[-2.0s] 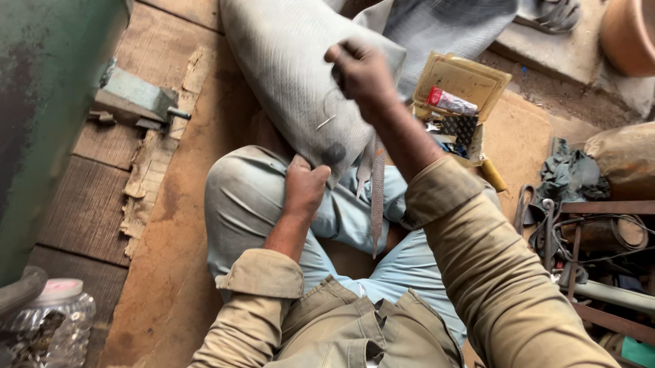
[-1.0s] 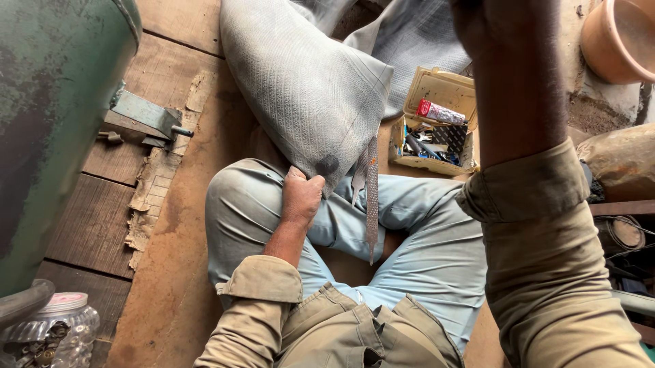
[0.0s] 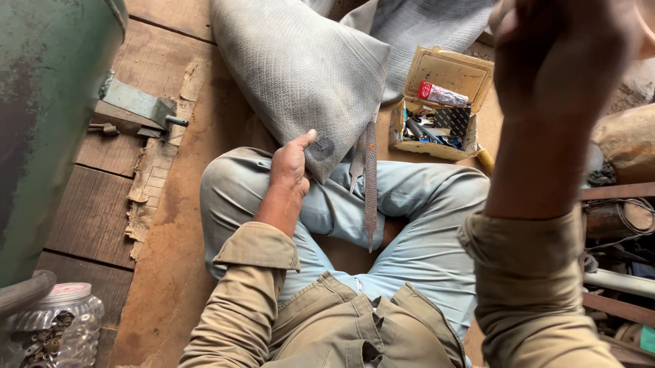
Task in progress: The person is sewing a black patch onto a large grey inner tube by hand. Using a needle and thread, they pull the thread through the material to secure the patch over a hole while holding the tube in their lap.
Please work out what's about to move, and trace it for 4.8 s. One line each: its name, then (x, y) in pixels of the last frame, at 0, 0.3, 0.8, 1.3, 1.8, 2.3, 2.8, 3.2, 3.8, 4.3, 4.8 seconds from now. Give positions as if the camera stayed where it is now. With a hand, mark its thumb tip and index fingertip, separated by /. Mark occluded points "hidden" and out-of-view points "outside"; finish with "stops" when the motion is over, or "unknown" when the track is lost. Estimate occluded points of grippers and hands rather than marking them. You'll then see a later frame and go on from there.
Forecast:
sewing needle with thread: hidden (366, 134) (334, 152) (330, 149) (327, 150) (325, 140) (329, 153) (324, 151) (326, 147) (315, 141) (316, 139)
right hand: outside (377, 130)/(382, 112) (345, 152)/(350, 136) (342, 150)/(350, 134) (338, 153)/(343, 142) (324, 128)/(322, 114) (338, 158)/(339, 154) (333, 158)/(337, 159) (328, 144)/(334, 145) (315, 137)/(315, 131) (316, 140)/(320, 133)

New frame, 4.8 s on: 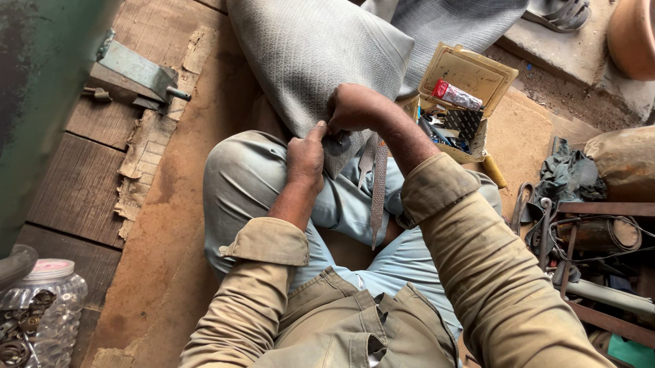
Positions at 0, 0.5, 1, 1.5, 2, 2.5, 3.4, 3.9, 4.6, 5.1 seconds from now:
sewing needle with thread: (332, 133) (330, 133) (332, 132) (334, 140) (339, 147) (344, 152) (343, 167) (361, 139) hidden hidden
left hand: (322, 123)/(329, 130) (323, 124)/(325, 133) (323, 125)/(322, 136) (324, 125)/(326, 135) (323, 124)/(325, 135) (322, 122)/(323, 130) (330, 132)/(327, 138) (331, 131)/(324, 135) (330, 132)/(325, 131) (344, 135)/(336, 125)
right hand: (332, 134)/(336, 126) (336, 135)/(337, 123) (335, 136)/(334, 126) (336, 141)/(338, 128) (337, 140)/(338, 131) (346, 159)/(356, 155) (343, 179)/(358, 180) (372, 133)/(369, 135) (632, 173)/(604, 183) (412, 169)/(405, 164)

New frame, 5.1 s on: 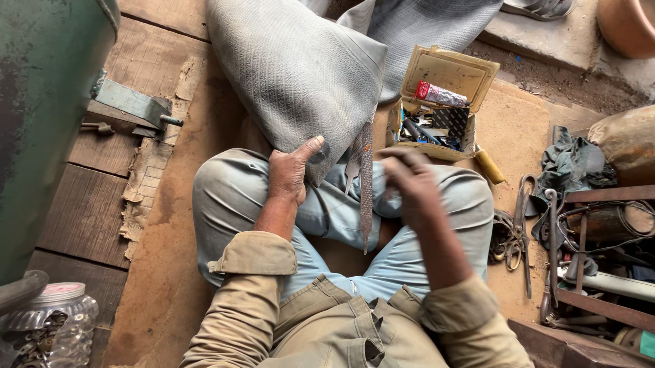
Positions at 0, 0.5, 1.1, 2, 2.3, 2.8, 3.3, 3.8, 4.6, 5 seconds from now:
sewing needle with thread: hidden (313, 165) (330, 154) (344, 183) (340, 177) (339, 181) (339, 180) (414, 177) hidden hidden
left hand: (321, 140)/(315, 131) (318, 140)/(317, 138) (319, 139)/(315, 135) (308, 135)/(309, 128) (303, 134)/(305, 130) (303, 136)/(306, 132) (304, 135)/(308, 134) (304, 133)/(307, 128) (331, 149)/(296, 138) (324, 162)/(300, 140)
right hand: (390, 167)/(384, 163) (316, 168)/(327, 173) (347, 155)/(346, 155) (345, 178)/(346, 182) (340, 176)/(345, 194) (339, 178)/(346, 192) (342, 180)/(347, 193) (425, 178)/(419, 168) outside (511, 155)/(501, 143)

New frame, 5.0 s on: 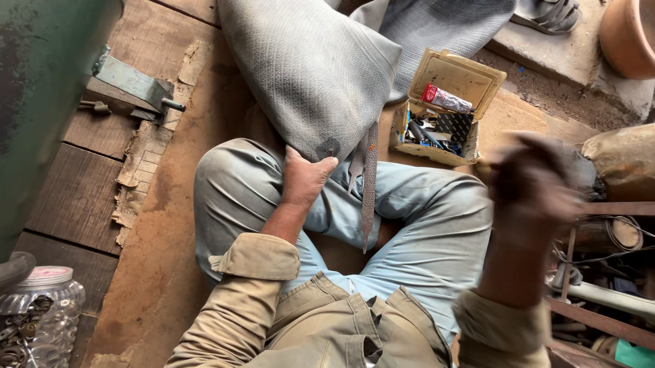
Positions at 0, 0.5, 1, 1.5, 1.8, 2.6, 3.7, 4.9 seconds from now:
left hand: (333, 159)/(309, 135) (320, 164)/(323, 136) (321, 162)/(324, 141) (322, 162)/(323, 141) (322, 162)/(325, 143) (322, 161)/(326, 148) (325, 142)/(330, 134) (321, 154)/(329, 142)
right hand: (529, 167)/(520, 153) (357, 140)/(351, 135) (351, 139)/(345, 135) (349, 140)/(341, 137) (347, 146)/(337, 140) (366, 145)/(359, 141) (367, 133)/(360, 126) (351, 153)/(350, 151)

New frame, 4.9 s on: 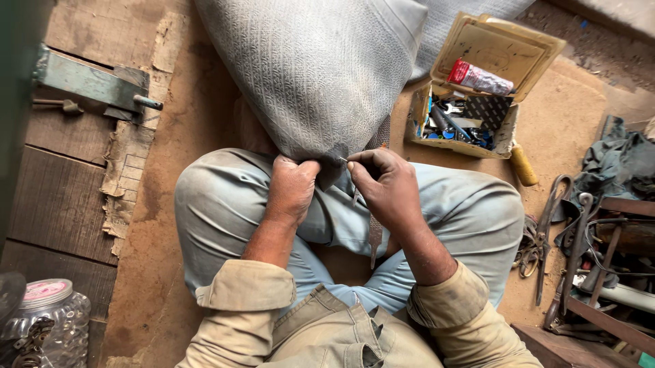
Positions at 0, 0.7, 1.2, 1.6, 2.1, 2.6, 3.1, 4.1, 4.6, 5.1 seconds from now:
large grey inner tube: (315, 61) (308, 76) (305, 76) (304, 77) (304, 77) (303, 77) (301, 77) stops
sewing needle with thread: (343, 159) (333, 179) (333, 179) (332, 178) (333, 179) (334, 173) (333, 174) (357, 168) (330, 164) (329, 158)
left hand: (318, 164)/(327, 149) (323, 160)/(325, 166) (322, 158)/(323, 171) (321, 158)/(323, 172) (321, 157)/(323, 171) (323, 157)/(326, 172) (316, 153)/(322, 163) (322, 164)/(326, 154) (337, 181)/(335, 169) (331, 186)/(332, 178)
right hand: (352, 165)/(351, 163) (338, 188)/(334, 183) (339, 185)/(333, 182) (339, 186)/(333, 182) (338, 187)/(334, 182) (338, 180)/(335, 175) (338, 183)/(336, 185) (361, 165)/(359, 163) (332, 161)/(339, 160) (334, 151)/(345, 148)

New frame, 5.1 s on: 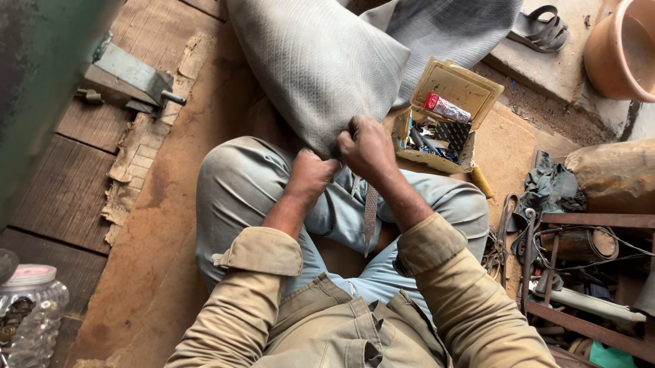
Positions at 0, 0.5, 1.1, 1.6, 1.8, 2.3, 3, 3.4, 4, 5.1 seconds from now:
sewing needle with thread: (339, 141) (345, 126) (355, 113) (356, 114) (355, 120) (360, 153) (357, 131) (391, 73) hidden (343, 164)
left hand: (341, 164)/(341, 158) (338, 165)/(337, 163) (337, 165)/(334, 166) (336, 167)/(333, 166) (337, 167)/(332, 169) (336, 166)/(332, 171) (337, 165)/(338, 166) (335, 166)/(333, 169) (337, 164)/(335, 167) (313, 131)/(319, 129)
right hand: (345, 133)/(353, 133) (350, 119)/(354, 124) (355, 102)/(355, 104) (368, 100)/(363, 97) (365, 113)/(361, 102) (370, 150)/(366, 140) (365, 125)/(364, 126) (398, 65)/(395, 70) (567, 30)/(562, 28) (348, 179)/(347, 176)

